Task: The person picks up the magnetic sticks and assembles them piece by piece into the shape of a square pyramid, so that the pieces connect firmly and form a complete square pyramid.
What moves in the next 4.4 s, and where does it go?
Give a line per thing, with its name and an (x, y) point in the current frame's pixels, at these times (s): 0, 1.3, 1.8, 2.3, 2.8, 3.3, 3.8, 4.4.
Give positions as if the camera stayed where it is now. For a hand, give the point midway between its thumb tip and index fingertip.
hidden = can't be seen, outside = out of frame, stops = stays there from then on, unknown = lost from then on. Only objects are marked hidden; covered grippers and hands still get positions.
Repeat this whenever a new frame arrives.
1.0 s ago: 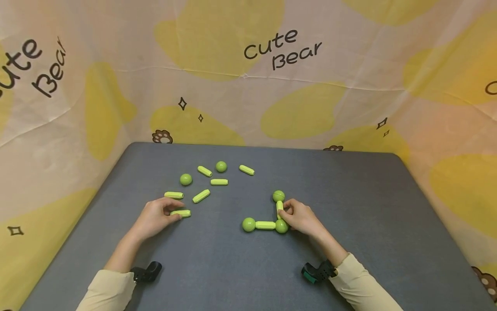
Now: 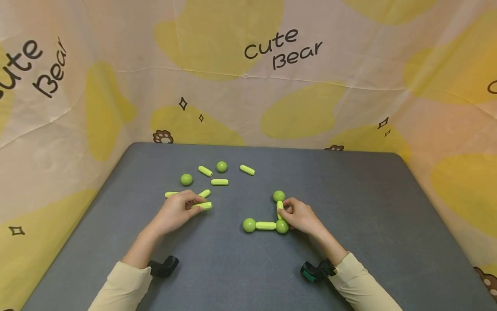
lime green magnetic stick: (203, 206) (259, 196) (263, 196) stops
left hand: (201, 207) (258, 195) (263, 194) (264, 195) (264, 195) (264, 195) (259, 191) (225, 179)
right hand: (277, 210) (277, 209) (277, 209) (276, 209) (280, 200) (275, 195) stops

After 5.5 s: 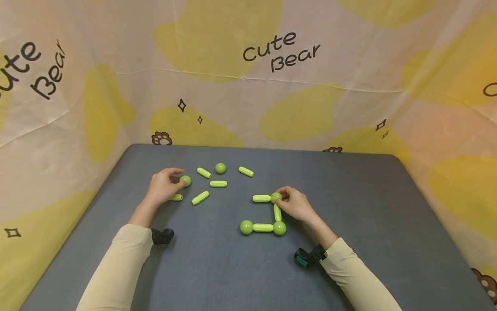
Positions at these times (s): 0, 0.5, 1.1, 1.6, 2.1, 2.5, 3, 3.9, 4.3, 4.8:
green magnetic ball: (185, 181) (185, 182) (196, 177) (220, 185) (236, 192) (244, 198) stops
left hand: (181, 177) (182, 180) (193, 177) (218, 185) (235, 192) (243, 198) (246, 199) (221, 185) (204, 188) (202, 193)

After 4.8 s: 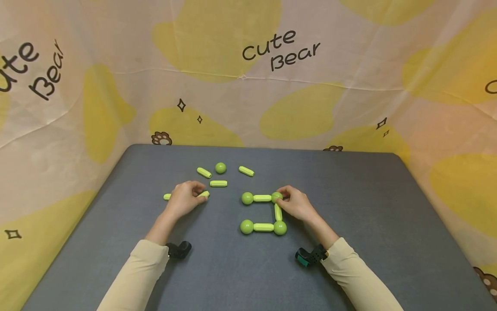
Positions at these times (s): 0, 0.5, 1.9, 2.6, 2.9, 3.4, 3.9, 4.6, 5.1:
lime green magnetic stick: (202, 197) (202, 197) (236, 208) (243, 209) (243, 209) (245, 210) (247, 210) (248, 213) (251, 214)
left hand: (202, 193) (202, 195) (236, 206) (241, 206) (241, 205) (243, 206) (244, 207) (245, 209) (247, 211)

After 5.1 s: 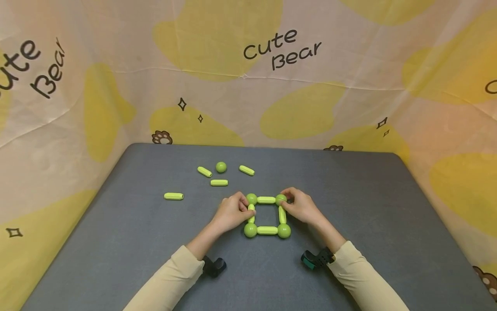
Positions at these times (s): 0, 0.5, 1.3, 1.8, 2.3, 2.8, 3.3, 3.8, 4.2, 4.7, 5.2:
lime green magnetic stick: (173, 196) (173, 196) (173, 196) (173, 196) (174, 197) (174, 196) (181, 196) (197, 197) (214, 201) (237, 209) (251, 219)
left hand: (248, 210) (241, 208) (183, 190) (172, 189) (170, 194) (170, 195) (178, 197) (195, 198) (212, 204) (236, 213) (249, 223)

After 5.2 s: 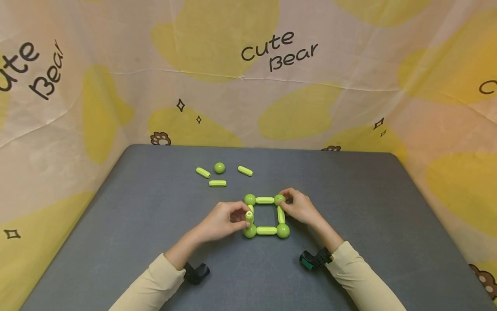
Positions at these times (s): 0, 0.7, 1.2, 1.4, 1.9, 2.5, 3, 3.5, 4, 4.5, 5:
lime green magnetic stick: (265, 200) (265, 200) (265, 200) (265, 200) (265, 201) (261, 199) (255, 201) (252, 205) stops
green magnetic ball: (250, 200) (250, 200) (250, 200) (250, 200) (250, 200) (246, 203) (243, 210) (242, 217) stops
lime green magnetic stick: (251, 209) (251, 209) (251, 209) (251, 209) (250, 210) (249, 214) (253, 222) (255, 226) stops
lime green magnetic stick: (249, 219) (250, 221) (249, 222) (249, 222) (250, 222) (254, 224) (264, 227) (268, 230) stops
left hand: (247, 223) (248, 225) (244, 223) (242, 211) (245, 198) (246, 202) (243, 210) (241, 217) (235, 207) (219, 182) (219, 182)
right hand: (276, 200) (276, 199) (282, 200) (284, 208) (281, 221) (281, 217) (283, 211) (282, 208) stops

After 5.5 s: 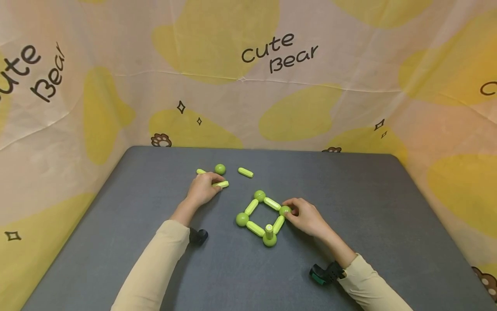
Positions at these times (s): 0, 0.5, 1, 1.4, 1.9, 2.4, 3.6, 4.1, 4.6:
lime green magnetic stick: (252, 206) (252, 206) (252, 206) (252, 206) (252, 206) (252, 206) (247, 215) stops
green magnetic ball: (241, 219) (241, 219) (241, 219) (241, 219) (241, 219) (241, 219) (250, 236) stops
lime green magnetic stick: (255, 228) (255, 228) (255, 228) (255, 228) (255, 228) (255, 228) (266, 231) stops
lime green magnetic stick: (269, 232) (269, 232) (269, 232) (269, 232) (269, 232) (269, 232) (283, 222) stops
lime green magnetic stick: (221, 185) (227, 187) (239, 200) (243, 209) (242, 210) (243, 211) (250, 225) stops
left hand: (220, 184) (228, 186) (239, 201) (243, 211) (242, 213) (240, 215) (245, 234) (237, 208) (242, 201)
right hand: (281, 210) (281, 210) (281, 210) (281, 210) (281, 210) (285, 208) (273, 197) (282, 210) (281, 225)

